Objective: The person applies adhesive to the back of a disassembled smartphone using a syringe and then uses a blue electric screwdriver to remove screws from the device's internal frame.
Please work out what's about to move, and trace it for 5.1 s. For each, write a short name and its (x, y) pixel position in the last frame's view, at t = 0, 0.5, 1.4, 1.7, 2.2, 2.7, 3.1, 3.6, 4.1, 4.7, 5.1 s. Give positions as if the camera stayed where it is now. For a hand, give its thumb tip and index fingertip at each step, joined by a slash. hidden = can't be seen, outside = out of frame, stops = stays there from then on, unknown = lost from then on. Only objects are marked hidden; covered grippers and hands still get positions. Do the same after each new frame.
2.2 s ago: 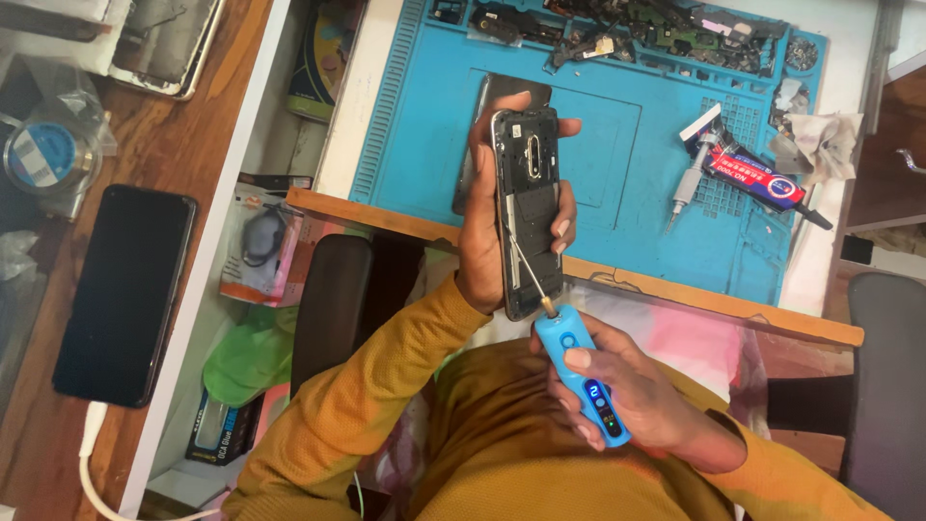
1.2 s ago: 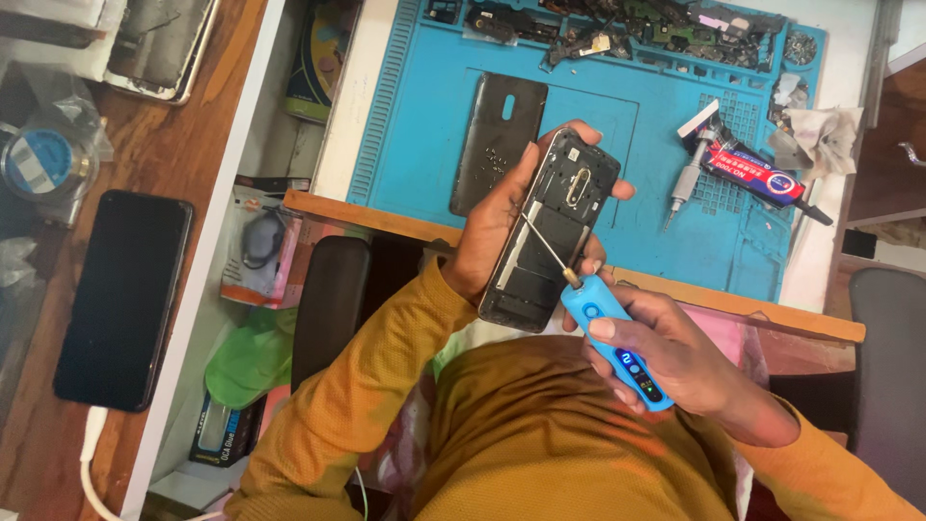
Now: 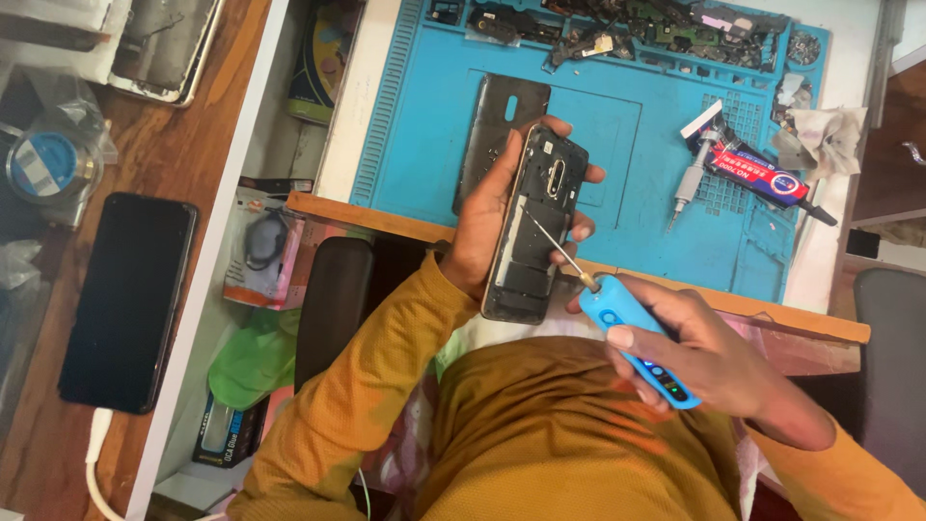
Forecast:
black smartphone with back cover removed: (535, 224) (531, 235) (524, 229) (528, 233) (532, 240) (536, 248) (538, 248) (539, 249) (515, 229) stops
blue electric screwdriver: (637, 343) (638, 353) (603, 379) (597, 372) (607, 354) (620, 335) (623, 331) (628, 330) (609, 377) (600, 385) (600, 384)
left hand: (503, 130)/(564, 128) (520, 143)/(571, 143) (494, 142)/(543, 135) (512, 140)/(565, 140) (523, 146)/(577, 151) (532, 153)/(587, 165) (539, 152)/(588, 177) (527, 150)/(583, 166) (474, 137)/(517, 138) (467, 154)/(508, 147) (471, 158)/(509, 151)
right hand: (613, 330)/(581, 303) (606, 339)/(571, 309) (573, 370)/(554, 362) (569, 367)/(562, 365) (582, 346)/(566, 324) (598, 325)/(579, 301) (599, 320)/(580, 294) (605, 317)/(581, 293) (586, 358)/(546, 340) (579, 365)/(544, 361) (578, 364)/(544, 362)

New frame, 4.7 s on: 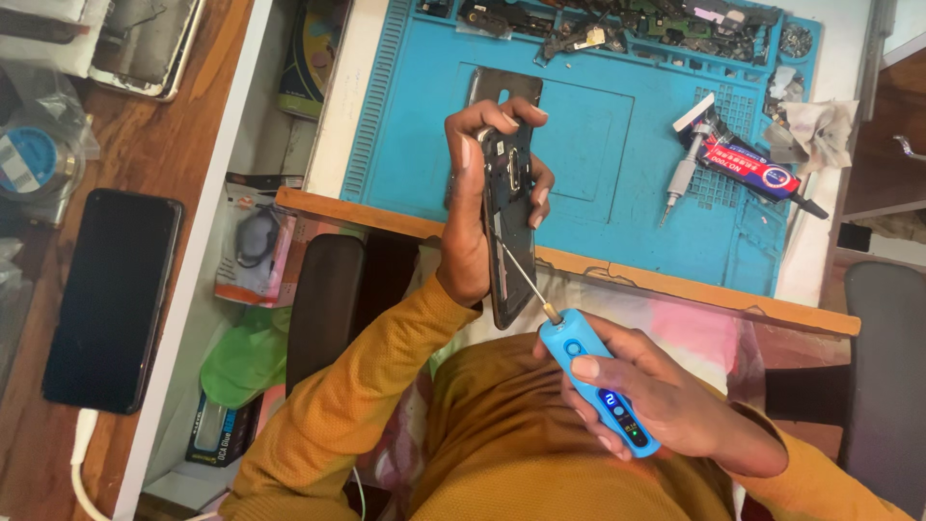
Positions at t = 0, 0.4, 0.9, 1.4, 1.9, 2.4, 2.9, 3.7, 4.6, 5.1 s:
black smartphone with back cover removed: (509, 224) (513, 224) (517, 231) (524, 236) (525, 238) (527, 240) (533, 246) (541, 258) stops
blue electric screwdriver: (598, 382) (597, 381) (593, 374) (593, 365) (594, 360) (579, 375) (579, 376) (591, 362) (606, 337) (628, 324)
left hand: (462, 147)/(505, 140) (467, 151)/(506, 144) (474, 161)/(513, 153) (477, 153)/(528, 166) (477, 156)/(528, 173) (467, 163)/(530, 175) (481, 174)/(540, 175) (485, 185)/(555, 179) (499, 171)/(578, 194) (578, 205)/(604, 190)
right hand: (577, 362)/(541, 358) (576, 361)/(540, 359) (576, 356)/(540, 354) (577, 348)/(537, 341) (579, 345)/(538, 336) (567, 361)/(533, 348) (565, 363)/(535, 345) (576, 350)/(545, 331) (595, 330)/(566, 309) (611, 312)/(591, 307)

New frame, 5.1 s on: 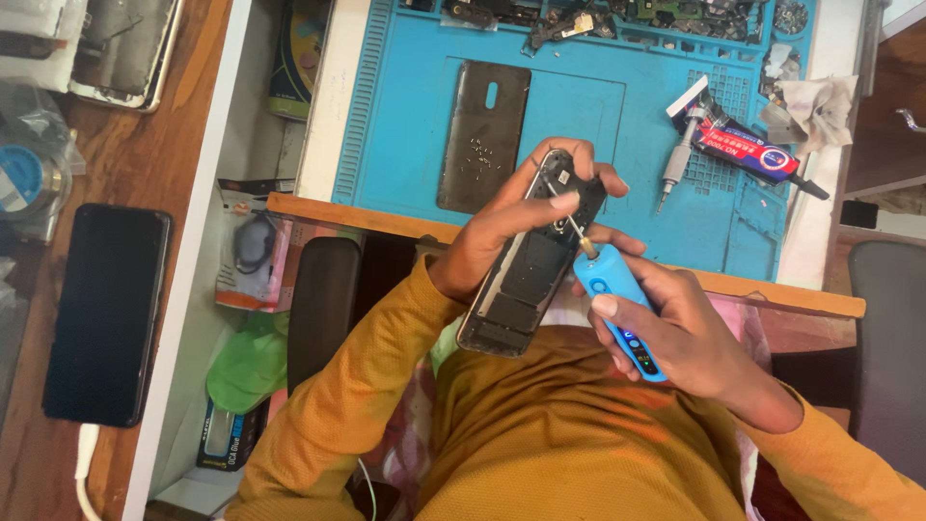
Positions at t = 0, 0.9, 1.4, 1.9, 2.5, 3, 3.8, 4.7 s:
blue electric screwdriver: (621, 313) (623, 306) (625, 305) (629, 298) (641, 288) (645, 290) (658, 276) (657, 272)
left hand: (559, 196)/(586, 179) (572, 201)/(597, 173) (573, 198)/(599, 166) (573, 188)/(598, 164) (574, 187)/(596, 158) (566, 182)/(583, 157) (568, 198)/(587, 176) (566, 188)/(581, 168)
right hand: (602, 302)/(584, 298) (604, 288)/(588, 288) (605, 286)/(589, 283) (609, 281)/(593, 272) (614, 277)/(603, 270) (616, 279)/(619, 285) (620, 286)/(633, 277) (619, 280)/(626, 262)

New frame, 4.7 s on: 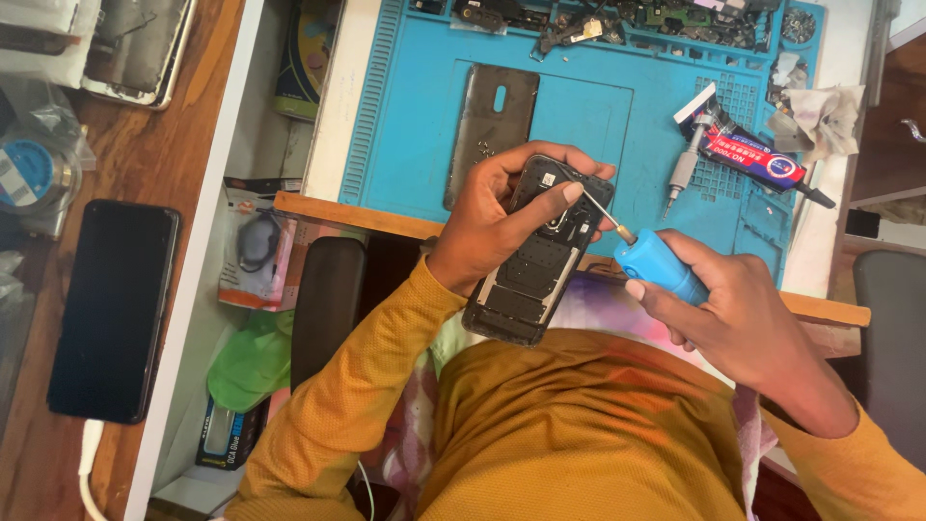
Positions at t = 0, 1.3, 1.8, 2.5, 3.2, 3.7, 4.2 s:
blue electric screwdriver: (664, 276) (660, 276) (662, 273) (676, 270) (641, 309) (633, 307) (650, 295)
left hand: (574, 191)/(589, 172) (567, 186)/(577, 160) (573, 189)/(578, 151) (573, 192)/(567, 147) (576, 208)/(586, 139) (588, 210)/(602, 149) (584, 216)/(598, 154)
right hand: (625, 284)/(632, 267) (622, 283)/(635, 268) (623, 281)/(637, 263) (644, 263)/(647, 253) (614, 298)/(606, 274) (604, 296)/(606, 289) (615, 296)/(622, 282)

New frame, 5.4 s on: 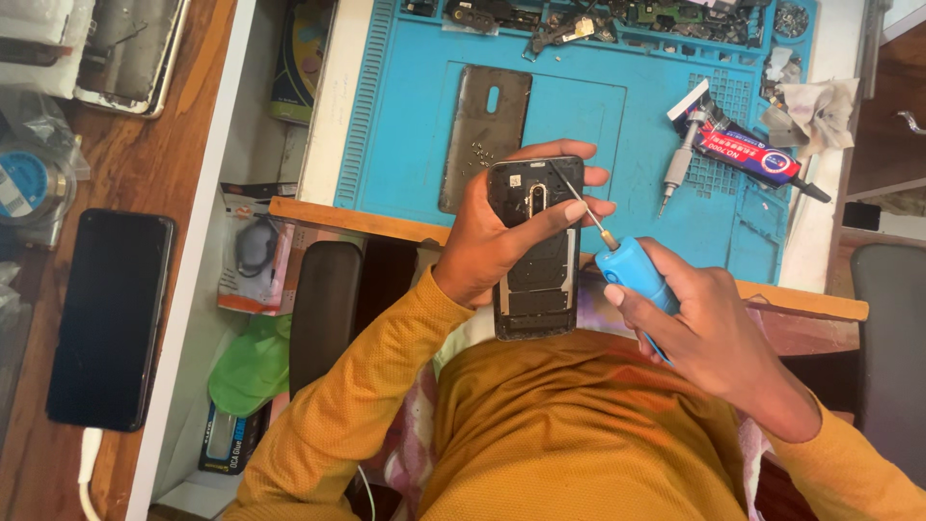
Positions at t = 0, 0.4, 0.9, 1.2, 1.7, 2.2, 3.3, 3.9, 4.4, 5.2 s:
black smartphone with back cover removed: (535, 249) (536, 247) (536, 245) (536, 244) (535, 250) (532, 253) (528, 251) (526, 267) (522, 280) (510, 277)
blue electric screwdriver: (639, 297) (636, 296) (635, 297) (634, 298) (641, 284) (654, 274) (656, 270) (690, 257) (651, 273) (642, 283)
left hand: (577, 211)/(586, 153) (580, 211)/(586, 151) (578, 209)/(581, 147) (578, 208)/(579, 145) (579, 214)/(591, 155) (578, 211)/(591, 165) (573, 203)/(585, 166) (582, 223)/(593, 157) (583, 232)/(599, 217) (578, 273)/(584, 206)
right hand: (605, 289)/(615, 282) (601, 290)/(610, 274) (599, 289)/(607, 278) (604, 291)/(606, 273) (611, 292)/(613, 253) (623, 289)/(631, 237) (628, 285)/(637, 229) (651, 272)/(661, 208) (623, 294)/(634, 230) (616, 303)/(614, 243)

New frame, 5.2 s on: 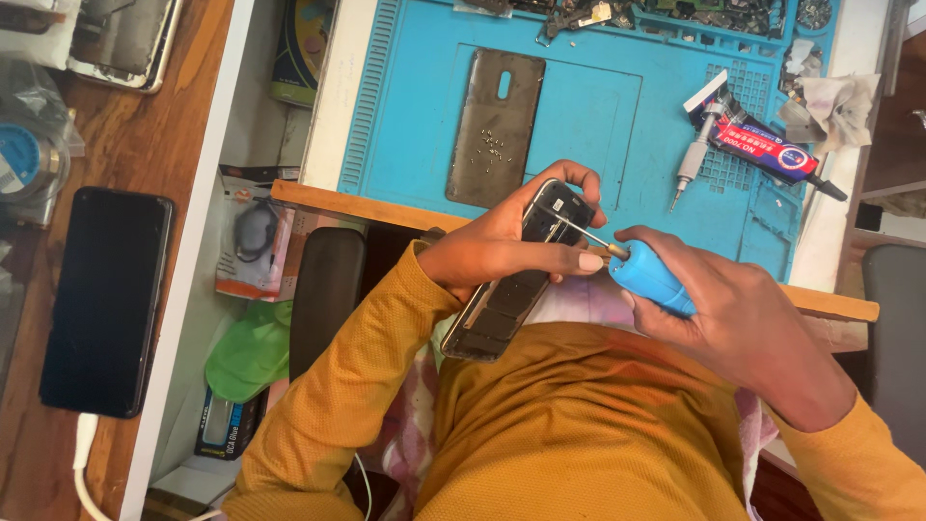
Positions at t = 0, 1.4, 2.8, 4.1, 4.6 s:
black smartphone with back cover removed: (519, 271) (517, 270) (520, 269) (542, 239) (598, 227)
blue electric screwdriver: (654, 281) (644, 282) (644, 282) (698, 263) (694, 265)
left hand: (590, 269)/(598, 200) (591, 255)/(607, 219) (586, 253)/(612, 222) (594, 176)/(581, 121) (634, 170)/(622, 142)
right hand: (626, 300)/(627, 239) (620, 300)/(622, 239) (621, 302)/(620, 242) (680, 233)/(664, 191) (690, 226)/(663, 185)

